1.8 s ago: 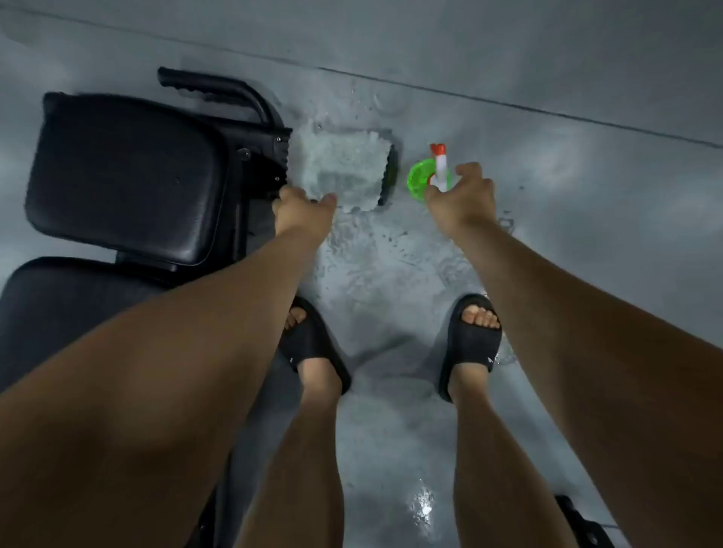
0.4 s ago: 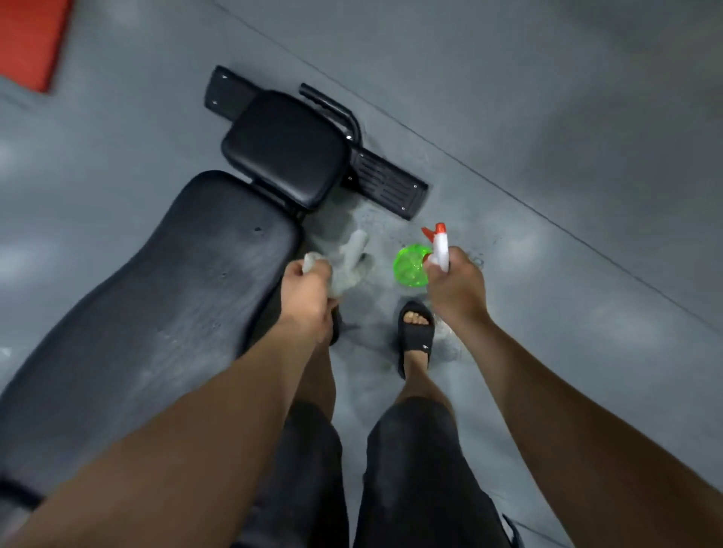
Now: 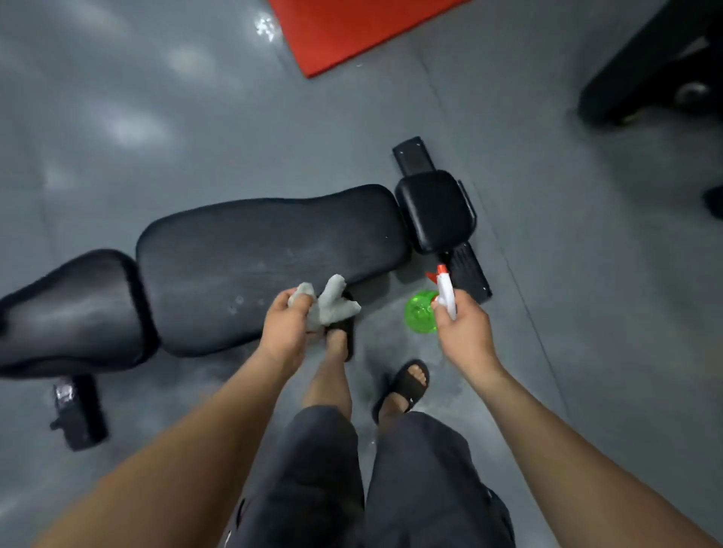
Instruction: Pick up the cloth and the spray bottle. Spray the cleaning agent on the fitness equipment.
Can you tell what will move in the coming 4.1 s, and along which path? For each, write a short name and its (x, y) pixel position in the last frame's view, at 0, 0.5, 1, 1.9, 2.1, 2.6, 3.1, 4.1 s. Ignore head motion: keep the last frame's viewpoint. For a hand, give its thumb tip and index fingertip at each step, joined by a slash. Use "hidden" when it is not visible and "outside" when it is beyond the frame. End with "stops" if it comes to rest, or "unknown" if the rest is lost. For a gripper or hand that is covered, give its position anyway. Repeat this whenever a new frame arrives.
green spray bottle: (428, 305) (199, 380) outside outside outside outside outside outside
pale green cloth: (328, 304) (83, 438) outside outside outside outside outside hidden
left hand: (309, 291)/(312, 295) (53, 441)/(59, 425) outside outside outside outside outside outside
right hand: (438, 304)/(438, 307) (193, 371)/(205, 371) outside outside outside outside outside outside

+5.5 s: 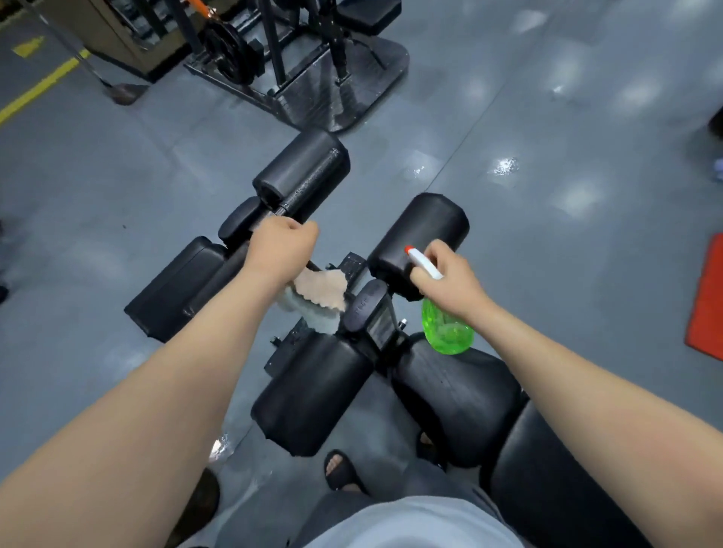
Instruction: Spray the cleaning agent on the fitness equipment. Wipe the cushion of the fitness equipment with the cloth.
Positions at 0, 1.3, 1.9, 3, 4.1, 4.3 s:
green spray bottle: (443, 313) (438, 367) stops
pale green cloth: (312, 313) (369, 339) (366, 339) (326, 316) (302, 319) (308, 319)
beige cloth: (322, 287) (370, 307) (369, 303) (391, 281) (358, 301) (363, 309)
left hand: (312, 232)/(299, 242) (350, 318)/(367, 300) (350, 320)/(364, 295) (288, 278)/(288, 287) (325, 264)/(319, 253) (319, 267)/(321, 269)
right hand: (416, 270)/(433, 273) (447, 369)/(454, 362) (390, 323)/(398, 322) (414, 254)/(398, 264) (406, 305)/(403, 312) (416, 314)/(424, 320)

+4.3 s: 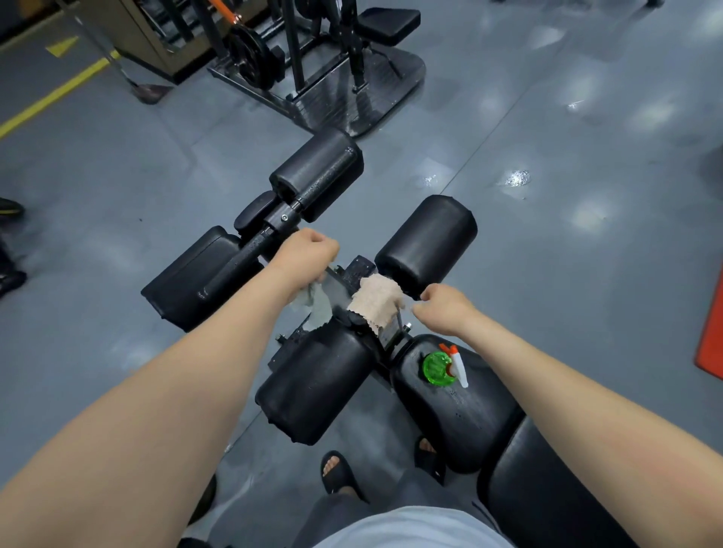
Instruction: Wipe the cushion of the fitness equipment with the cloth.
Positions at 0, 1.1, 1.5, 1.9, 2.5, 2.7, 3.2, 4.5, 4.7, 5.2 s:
pale green cloth: (315, 303) (265, 302) (245, 297) (247, 255) (245, 248) (224, 266) (219, 267) (241, 247) (218, 275) (202, 284)
left hand: (328, 254)/(329, 256) (256, 304)/(257, 305) (205, 275)/(212, 283) (204, 297)/(200, 289) (203, 296)/(200, 289) (206, 296)/(202, 289) (203, 297)/(196, 291) (203, 295)/(199, 290) (204, 295)/(199, 290) (179, 296)/(185, 280)
right hand: (419, 306)/(427, 313) (270, 278)/(277, 286) (242, 287)/(244, 275) (253, 251)/(244, 248) (257, 257)/(248, 246) (234, 274)/(223, 260) (225, 275)/(215, 265) (250, 251)/(250, 244) (226, 284)/(220, 273) (211, 299)/(198, 280)

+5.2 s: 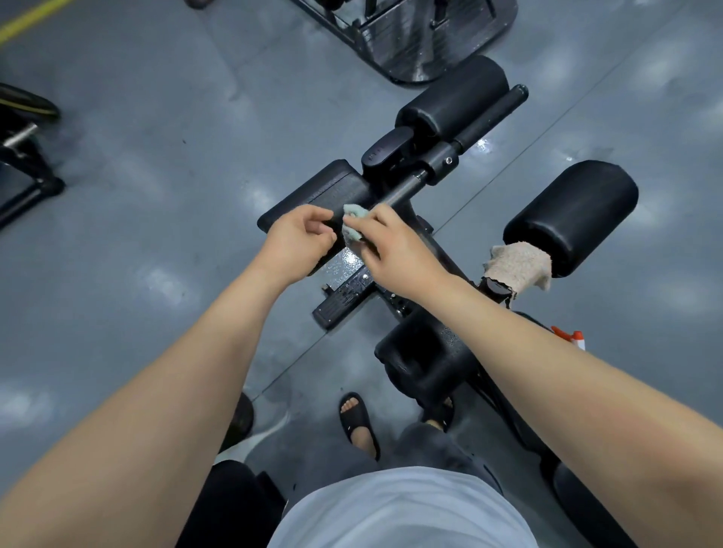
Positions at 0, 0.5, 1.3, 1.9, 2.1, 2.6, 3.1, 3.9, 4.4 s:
pale green cloth: (355, 225) (358, 225) (362, 224) (394, 230) (411, 217) (434, 202) (414, 205) (370, 245) (364, 256)
left hand: (328, 235)/(333, 217) (349, 212)/(347, 215) (329, 189)/(346, 188) (394, 216)/(365, 214) (413, 203)/(378, 200) (434, 187)/(408, 180) (427, 198)/(401, 215) (371, 238)/(348, 232) (355, 247)/(347, 248)
right hand: (363, 244)/(350, 219) (365, 226)/(374, 224) (391, 216)/(390, 226) (410, 227)/(411, 232) (422, 212)/(423, 218) (448, 198)/(447, 203) (438, 201)/(436, 226) (379, 248)/(396, 268) (374, 258)/(391, 268)

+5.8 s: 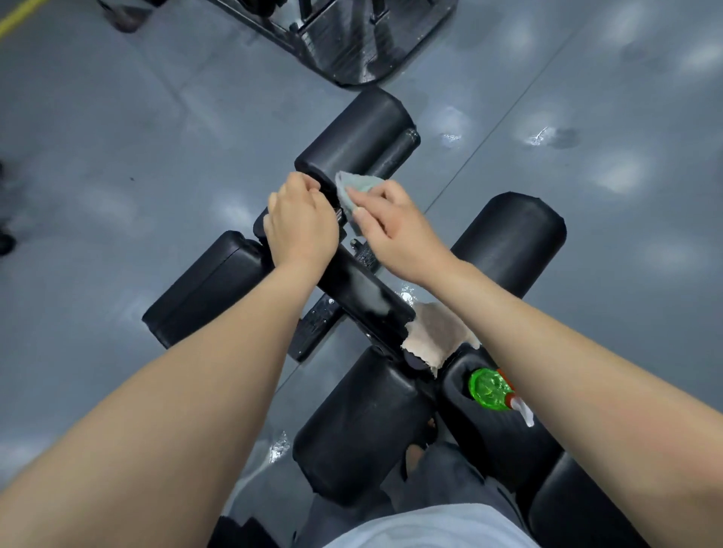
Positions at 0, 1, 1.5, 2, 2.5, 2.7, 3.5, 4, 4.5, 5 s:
pale green cloth: (355, 192) (355, 197) (358, 195) (394, 152) (400, 146) (383, 173) (397, 179) (364, 215) (423, 128) (376, 156)
left hand: (304, 192)/(317, 190) (301, 181)/(312, 201) (302, 178)/(314, 206) (303, 174)/(315, 208) stops
right hand: (361, 209)/(350, 193) (355, 188)/(367, 196) (356, 185)/(368, 193) (400, 130)/(408, 137) (405, 131)/(416, 137) (392, 165)/(401, 175) (401, 167)/(399, 180) (359, 209)/(350, 213) (409, 167)/(408, 138) (382, 150)/(396, 163)

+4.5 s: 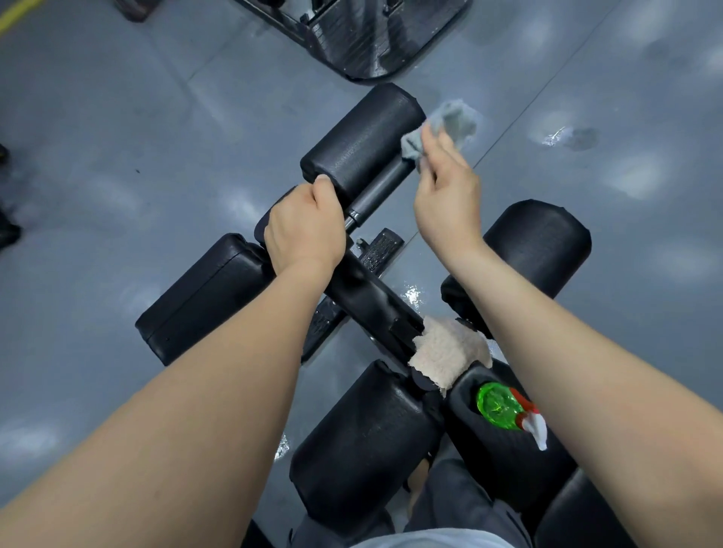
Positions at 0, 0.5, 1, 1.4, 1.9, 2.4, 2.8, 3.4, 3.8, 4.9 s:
pale green cloth: (438, 129) (386, 159) (374, 175) (363, 189) (386, 160) (409, 132) (410, 177) (397, 194) (359, 231) (343, 325)
left hand: (312, 176)/(318, 220) (310, 176)/(318, 220) (297, 187)/(310, 205) (299, 195)/(313, 211) (302, 195)/(311, 219) (304, 195)/(314, 219) (307, 194)/(315, 220) (307, 195)/(317, 220) (302, 191)/(308, 214) (312, 288)/(321, 280)
right hand: (422, 171)/(422, 140) (393, 152)/(407, 166) (348, 208)/(344, 219) (382, 190)/(372, 184) (377, 170)/(392, 176) (422, 152)/(421, 127) (421, 155)/(425, 161) (407, 168)/(413, 181) (363, 217)/(372, 227) (349, 289)/(335, 277)

